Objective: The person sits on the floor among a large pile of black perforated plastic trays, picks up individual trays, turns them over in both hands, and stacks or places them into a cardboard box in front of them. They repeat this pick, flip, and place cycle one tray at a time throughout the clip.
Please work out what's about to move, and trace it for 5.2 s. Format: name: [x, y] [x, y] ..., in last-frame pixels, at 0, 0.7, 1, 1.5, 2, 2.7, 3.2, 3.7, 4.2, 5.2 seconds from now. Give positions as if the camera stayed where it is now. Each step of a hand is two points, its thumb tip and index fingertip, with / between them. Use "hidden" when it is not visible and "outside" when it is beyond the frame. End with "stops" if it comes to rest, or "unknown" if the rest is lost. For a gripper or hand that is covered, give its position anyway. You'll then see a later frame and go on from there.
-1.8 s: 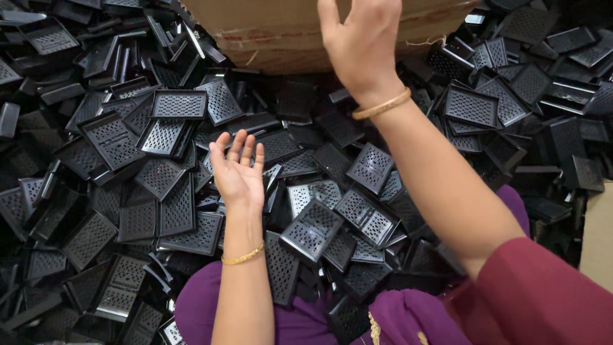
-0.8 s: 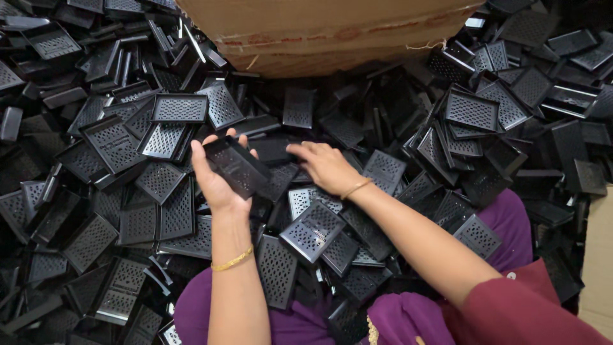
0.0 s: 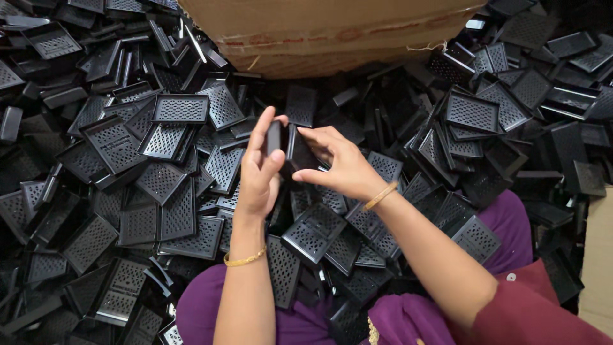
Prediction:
black perforated plastic tray: [274, 142] [288, 156] [269, 152] [274, 153] hidden hidden hidden hidden hidden hidden
black plastic tray: [301, 153] [300, 154] [273, 146] [280, 148] hidden hidden hidden hidden hidden hidden
black perforated plastic tray: hidden hidden hidden hidden [338, 161] [255, 159] [273, 167] [285, 149] [292, 157] hidden
left hand: [280, 152]/[273, 112] [264, 146]/[270, 126] [234, 141]/[251, 135] [233, 145]/[251, 141] [219, 145]/[229, 132] [244, 142]/[237, 123] [242, 139]/[269, 124] [292, 168]/[279, 119] [301, 181]/[289, 129] [221, 143]/[232, 128]
right hand: [296, 177]/[299, 130] [293, 180]/[302, 126] [301, 165]/[300, 138] [306, 164]/[302, 131] [347, 11]/[338, 2] [311, 141]/[312, 124] [299, 153]/[307, 131] [299, 183]/[304, 128] [299, 185]/[300, 126] unknown

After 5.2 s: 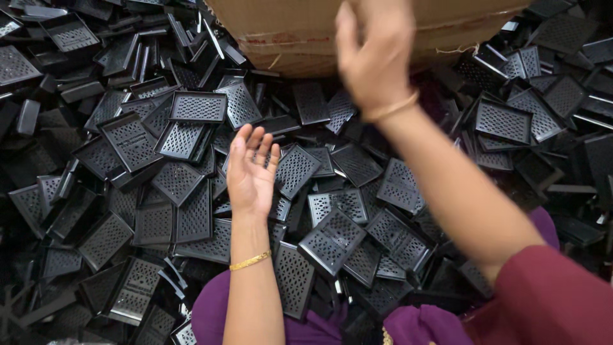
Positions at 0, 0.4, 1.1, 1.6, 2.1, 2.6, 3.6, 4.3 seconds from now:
black perforated plastic tray: [311, 103] hidden hidden [319, 115] [252, 155] [257, 162] [260, 162] [272, 165]
left hand: [236, 141]/[247, 126] [249, 144]/[258, 133] [282, 156]/[275, 140] [291, 154]/[277, 136] [247, 155]/[226, 131] [216, 154]/[237, 127] [222, 150]/[246, 126] [241, 145]/[260, 124]

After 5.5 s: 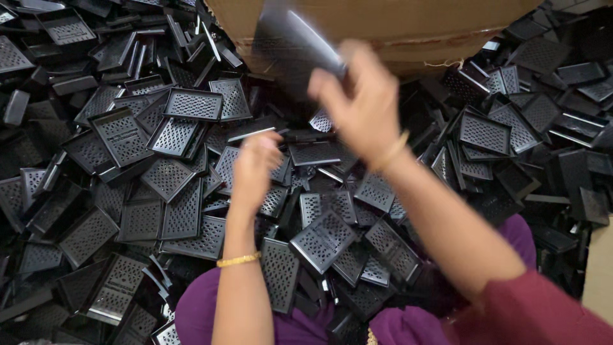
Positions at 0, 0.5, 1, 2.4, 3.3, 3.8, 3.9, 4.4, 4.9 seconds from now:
black perforated plastic tray: hidden [333, 267] [294, 164] [278, 160] hidden hidden hidden hidden hidden
black plastic tray: [315, 153] hidden hidden [284, 153] hidden hidden hidden hidden hidden
black perforated plastic tray: hidden hidden hidden hidden hidden [232, 152] [250, 157] [282, 149] [292, 160]
black plastic tray: hidden hidden hidden hidden [344, 162] [324, 158] [307, 153] [303, 157] [301, 157]
left hand: [273, 145]/[281, 142] [341, 262]/[346, 236] [257, 153]/[265, 136] [246, 144]/[256, 134] [299, 211]/[299, 180] [224, 157]/[214, 126] [208, 141]/[232, 125] [287, 173]/[282, 117] [270, 151]/[274, 131]
right hand: [320, 82]/[329, 66] [301, 175]/[299, 162] [312, 163]/[318, 148] [298, 181]/[307, 134] unknown

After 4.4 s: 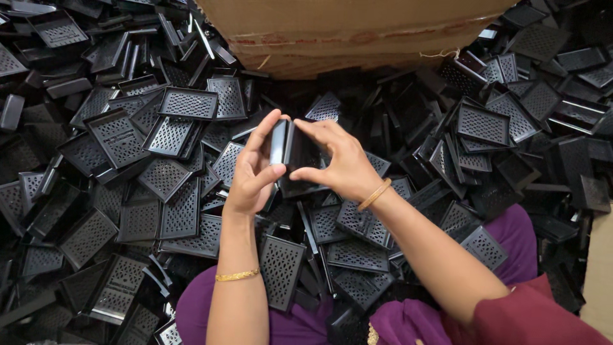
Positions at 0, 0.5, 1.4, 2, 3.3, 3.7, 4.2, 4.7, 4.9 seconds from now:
black perforated plastic tray: [279, 146] [289, 157] hidden hidden hidden hidden hidden hidden hidden
black perforated plastic tray: hidden hidden hidden [336, 136] [292, 161] [304, 159] [306, 162] [308, 158] [304, 159]
black plastic tray: hidden hidden hidden hidden [324, 159] [325, 160] [323, 163] [311, 147] [307, 150]
left hand: [284, 170]/[277, 114] [267, 148]/[270, 127] [266, 138]/[273, 128] [292, 145]/[294, 129] [301, 176]/[289, 125] [316, 189]/[308, 133] [318, 190]/[309, 137] [274, 149]/[283, 138] [273, 146]/[284, 139]
right hand: [295, 177]/[299, 119] [293, 179]/[298, 126] outside [367, 127]/[363, 113] [317, 176]/[320, 137] [322, 185]/[319, 135] [321, 188]/[313, 138] [329, 170]/[327, 136] [329, 170]/[320, 143]

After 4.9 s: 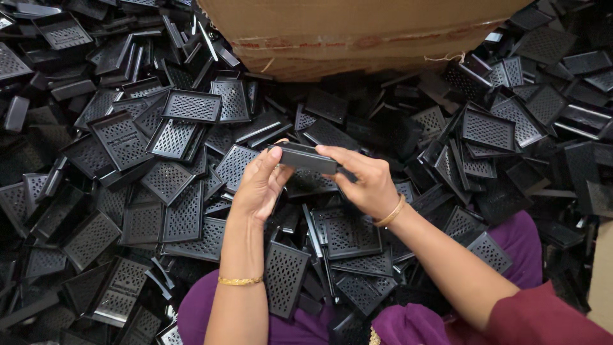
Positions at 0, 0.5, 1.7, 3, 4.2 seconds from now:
black perforated plastic tray: hidden [322, 180] [283, 161] outside hidden
black plastic tray: hidden [332, 140] [303, 157] outside hidden
left hand: [276, 149]/[287, 141] [311, 205]/[313, 169] [286, 164]/[286, 123] [234, 138]/[248, 126] [264, 147]/[261, 130]

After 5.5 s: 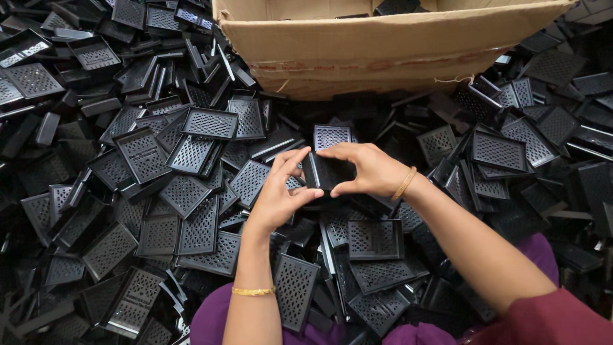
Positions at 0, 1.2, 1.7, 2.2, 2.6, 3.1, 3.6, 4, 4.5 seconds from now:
black perforated plastic tray: [371, 195] [371, 195] [328, 159] [301, 167] [291, 158] [294, 162] [301, 167] [301, 165] [315, 33]
black plastic tray: hidden hidden hidden hidden hidden [321, 160] [316, 167] [303, 154] [320, 28]
left hand: [319, 195]/[311, 148] [255, 151]/[263, 141] [287, 159]/[292, 141] [283, 163]/[279, 135] [258, 156]/[261, 129] [312, 187]/[292, 140] [317, 194]/[299, 142] [265, 156]/[279, 147] [253, 153]/[265, 140]
right hand: [334, 196]/[320, 150] [401, 15]/[414, 7] [354, 171]/[348, 151] [306, 141]/[300, 145] [317, 177]/[318, 150] [321, 183]/[309, 133] [320, 194]/[307, 144] [330, 176]/[318, 143] [352, 64]/[352, 38]

